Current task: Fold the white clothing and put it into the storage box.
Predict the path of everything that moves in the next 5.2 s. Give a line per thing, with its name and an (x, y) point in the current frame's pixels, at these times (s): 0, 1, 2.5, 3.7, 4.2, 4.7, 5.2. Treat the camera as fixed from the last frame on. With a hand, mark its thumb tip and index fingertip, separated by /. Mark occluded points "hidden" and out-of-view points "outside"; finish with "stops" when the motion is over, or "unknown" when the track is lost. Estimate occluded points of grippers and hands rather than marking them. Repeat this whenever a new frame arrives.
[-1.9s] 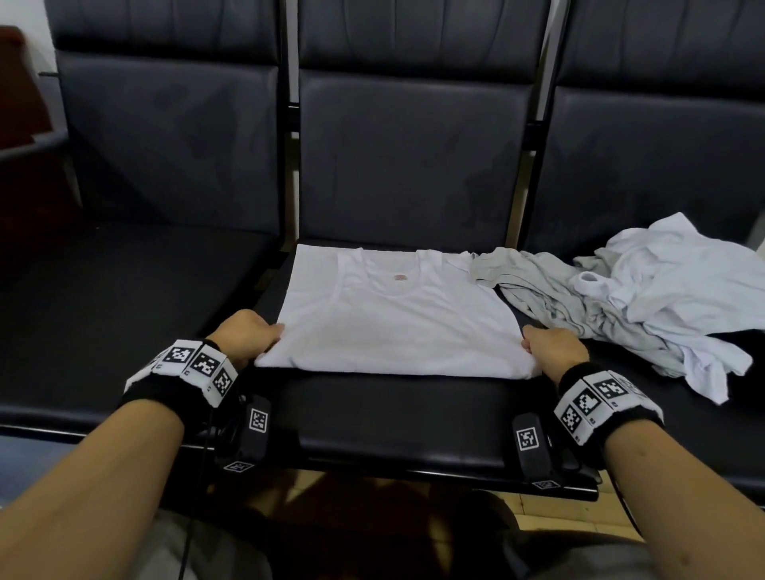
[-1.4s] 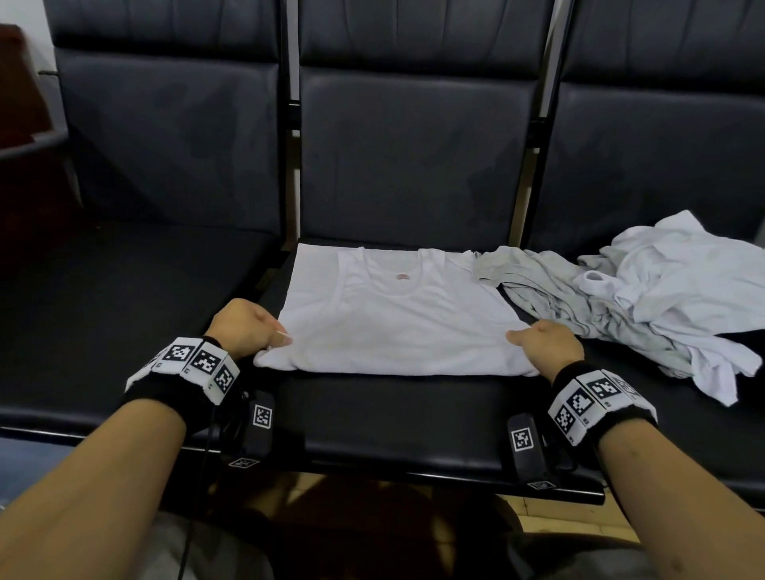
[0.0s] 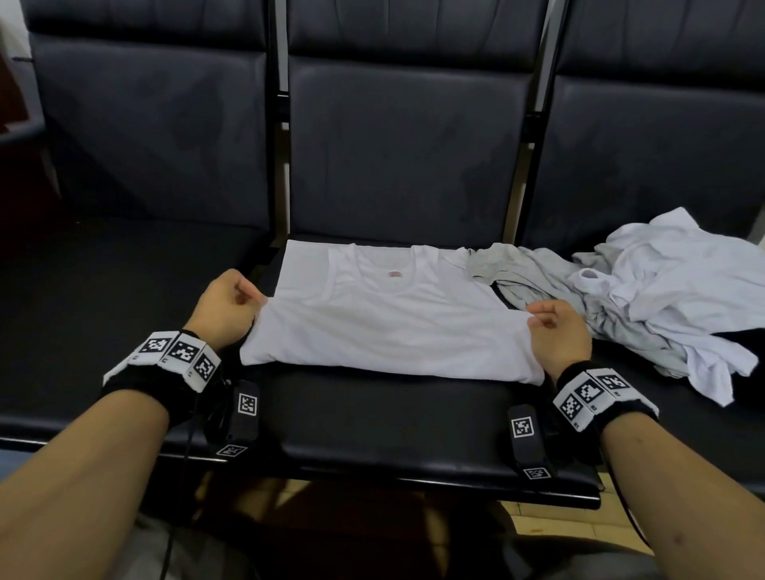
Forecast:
white tank top: (392, 317) (392, 318) (386, 319) (387, 326) (372, 335) (374, 331) (359, 373)
left hand: (264, 300)/(259, 299) (287, 331)/(248, 339) (267, 313)/(265, 300) (259, 356)/(243, 362) (231, 329)/(256, 315) (215, 312)/(232, 314) (176, 335)/(185, 337)
right hand: (536, 320)/(529, 311) (508, 357)/(523, 362) (507, 357)/(521, 359) (513, 355)/(530, 351) (507, 353)/(476, 318) (508, 344)/(503, 331) (534, 360)/(536, 370)

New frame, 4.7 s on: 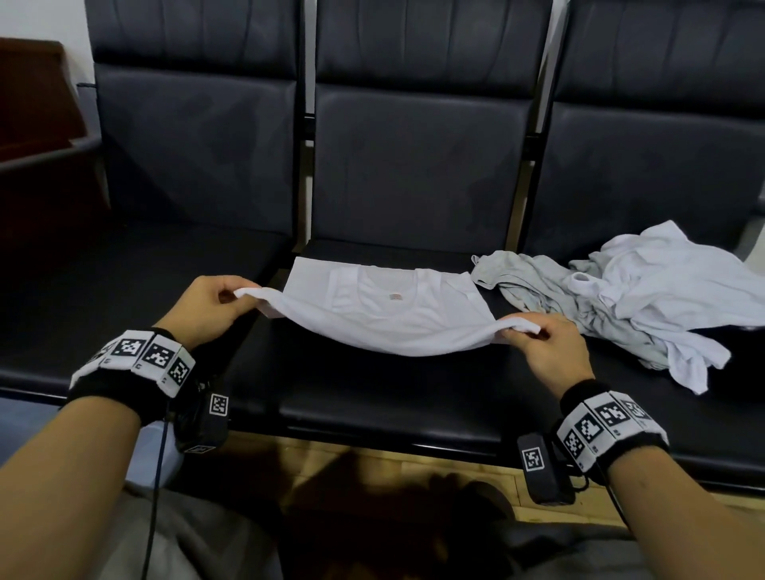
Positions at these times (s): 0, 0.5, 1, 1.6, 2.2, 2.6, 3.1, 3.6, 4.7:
white tank top: (388, 317) (377, 347) (381, 319) (379, 324) (359, 311) (367, 318) (370, 316) (376, 328) (377, 324)
left hand: (257, 297)/(271, 299) (233, 310)/(234, 315) (273, 259)/(270, 275) (292, 267)/(277, 268) (436, 300)/(428, 312) (420, 315)/(416, 309) (422, 312)/(416, 308) (405, 267)/(410, 277) (377, 348)/(375, 301)
right hand: (504, 332)/(500, 321) (524, 342)/(526, 351) (489, 288)/(488, 289) (468, 291)/(471, 299) (441, 318)/(425, 308) (452, 319)/(459, 309) (488, 303)/(477, 292) (478, 299)/(479, 303) (381, 317)/(388, 300)

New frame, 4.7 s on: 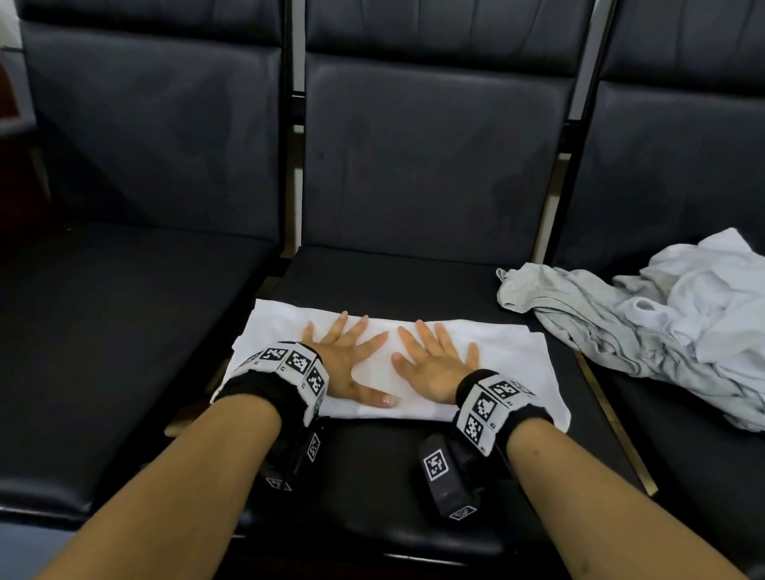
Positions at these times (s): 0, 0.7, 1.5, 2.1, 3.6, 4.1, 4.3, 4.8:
white tank top: (388, 365) (392, 368) (393, 366) (398, 365) (437, 353) (451, 365) (454, 364) (438, 365)
left hand: (391, 403)/(384, 334) (338, 384)/(313, 327) (282, 352)/(239, 346) (293, 329)/(253, 332) (440, 326)/(441, 334) (378, 326)/(365, 345) (410, 337)/(384, 353) (391, 356)/(371, 358)
right hand: (393, 355)/(400, 329) (456, 354)/(475, 330) (378, 378)/(387, 349) (376, 382)/(385, 349) (437, 310)/(424, 314) (498, 338)/(514, 336) (500, 345)/(517, 347) (515, 324)/(515, 349)

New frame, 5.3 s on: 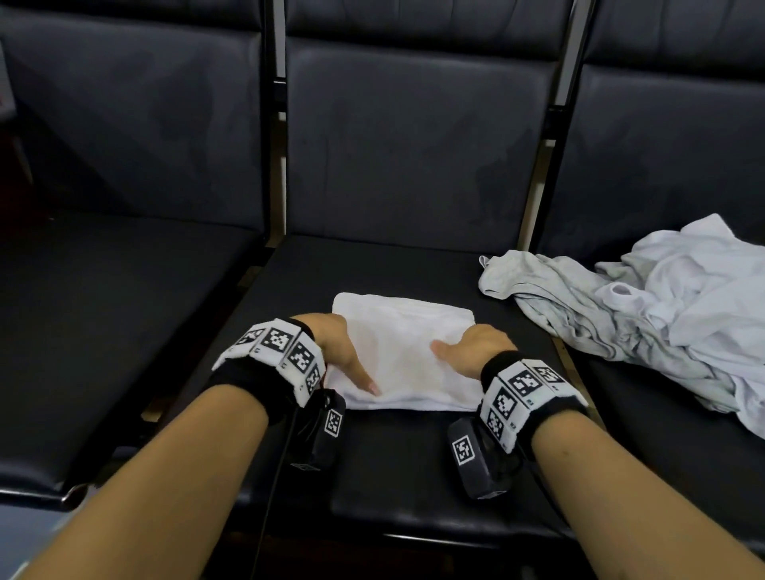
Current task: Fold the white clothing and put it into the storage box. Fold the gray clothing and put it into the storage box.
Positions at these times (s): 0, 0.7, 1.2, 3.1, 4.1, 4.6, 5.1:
white tank top: (404, 353) (395, 353) (154, 283) outside outside stops
left hand: (382, 396)/(347, 362) (358, 313)/(338, 334) (34, 233)/(42, 285) outside outside (5, 263)/(7, 294) (463, 296)/(471, 307)
right hand: (438, 331)/(470, 337) (446, 313)/(457, 325) (256, 214)/(271, 225) (58, 568)/(79, 542) outside (72, 263)/(30, 275) (549, 279)/(546, 284)

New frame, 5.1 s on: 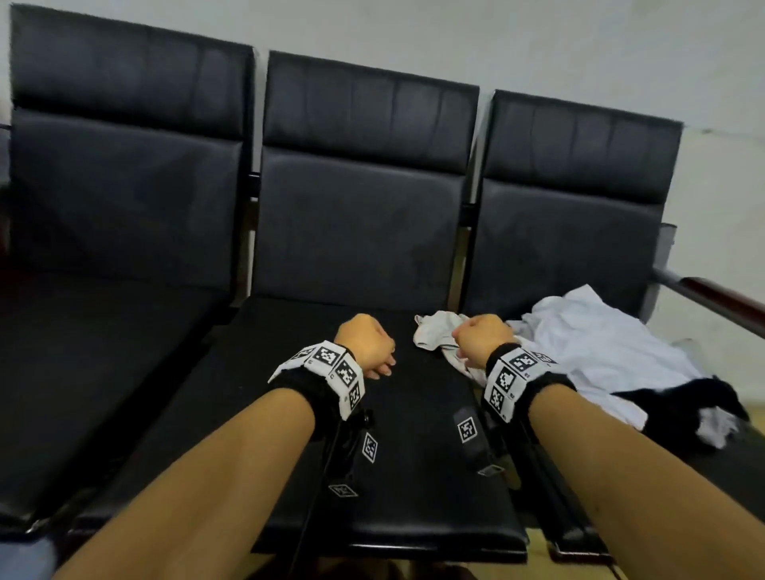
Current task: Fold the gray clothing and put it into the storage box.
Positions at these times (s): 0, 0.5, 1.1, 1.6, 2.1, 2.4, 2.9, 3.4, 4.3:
gray garment: (442, 332) (464, 338) (470, 351) (417, 352) (339, 352) (320, 354) (307, 379) (302, 381) (285, 384)
left hand: (390, 344)/(396, 353) (389, 366)/(395, 370) (395, 332)/(408, 365) (316, 316)/(323, 322) (250, 298)/(247, 297) (312, 330)/(293, 313) (204, 310)/(197, 307) (209, 336)/(197, 335) (229, 327)/(210, 329)
right hand: (455, 332)/(454, 336) (470, 352)/(472, 341) (415, 341)/(412, 344) (382, 393)/(392, 344) (396, 350)/(394, 352) (354, 327)/(343, 326) (369, 383)/(405, 339) (323, 396)/(352, 384) (354, 396)/(368, 368)

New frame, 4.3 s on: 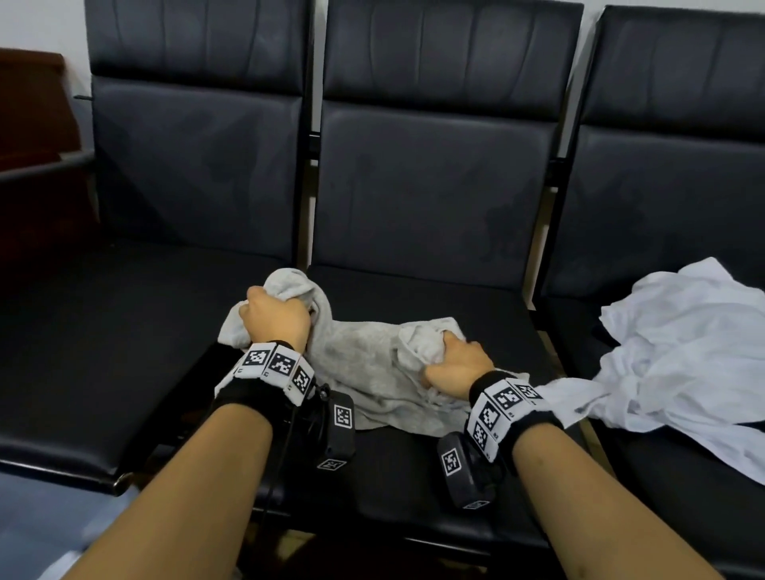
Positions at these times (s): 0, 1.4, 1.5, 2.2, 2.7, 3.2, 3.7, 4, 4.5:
gray garment: (347, 359) (401, 381) (398, 383) (398, 365) (412, 341) (412, 365) (426, 283) (430, 217) (427, 171)
gray garment: (424, 347) (691, 298) stops
left hand: (287, 294)/(268, 295) (381, 365)/(323, 337) (378, 381)/(332, 364) (383, 304)/(385, 309) (402, 337)/(401, 292) (375, 315)/(370, 310) (322, 222)/(333, 218) (249, 133)/(249, 129) outside
right hand: (421, 376)/(435, 345) (449, 336)/(500, 308) (440, 349)/(475, 316) (410, 371)/(401, 309) (429, 292)/(409, 292) (411, 344)/(410, 312) (535, 177)/(515, 168) (648, 30)/(617, 46) outside

